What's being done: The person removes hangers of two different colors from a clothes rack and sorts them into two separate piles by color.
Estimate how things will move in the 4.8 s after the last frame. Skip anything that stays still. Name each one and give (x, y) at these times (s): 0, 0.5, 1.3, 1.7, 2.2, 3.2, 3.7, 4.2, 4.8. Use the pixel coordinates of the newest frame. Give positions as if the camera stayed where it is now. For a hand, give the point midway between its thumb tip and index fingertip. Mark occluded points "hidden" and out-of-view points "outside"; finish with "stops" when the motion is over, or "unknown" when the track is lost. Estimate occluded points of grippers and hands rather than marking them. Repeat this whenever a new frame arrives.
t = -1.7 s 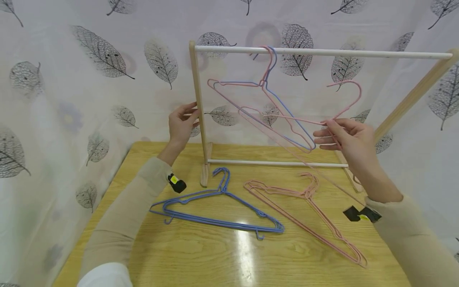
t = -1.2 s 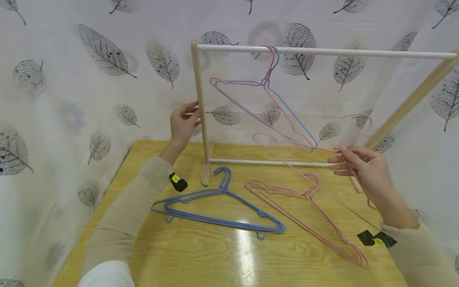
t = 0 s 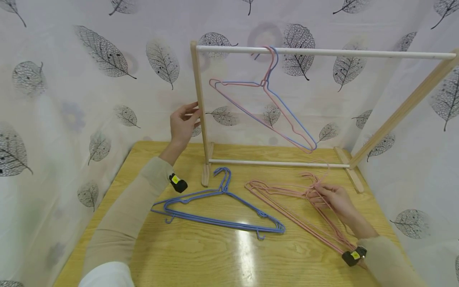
right hand: (312, 187) (312, 189) (330, 173) (337, 153) (322, 128) (286, 101) (272, 94) (258, 88) (259, 81)

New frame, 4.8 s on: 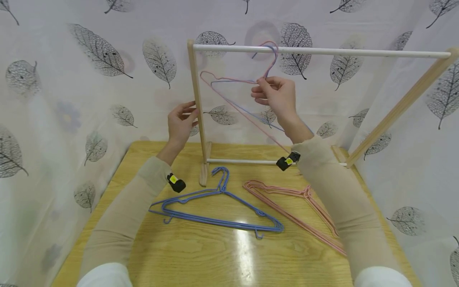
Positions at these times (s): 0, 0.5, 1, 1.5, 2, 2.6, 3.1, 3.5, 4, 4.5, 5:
pink wire hanger: (257, 100) (265, 98) (273, 116) (295, 148) (316, 172) (310, 198) (305, 203) (303, 205) stops
right hand: (257, 80) (268, 76) (280, 95) (299, 129) (328, 154) (321, 179) (308, 186) (306, 187) (316, 182) (322, 158) (318, 127)

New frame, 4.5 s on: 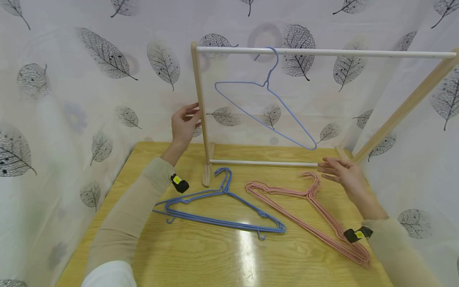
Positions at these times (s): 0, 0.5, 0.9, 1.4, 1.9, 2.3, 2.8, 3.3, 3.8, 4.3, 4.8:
blue wire hanger: (265, 101) (265, 101) (265, 101) (265, 101) (264, 101) (263, 100) (271, 95) (280, 113) (276, 146) (255, 178) (232, 195)
right hand: (325, 159) (321, 128) (305, 105) (281, 87) (266, 84) (264, 82) (274, 73) (286, 93) (282, 130) (259, 162) (235, 178)

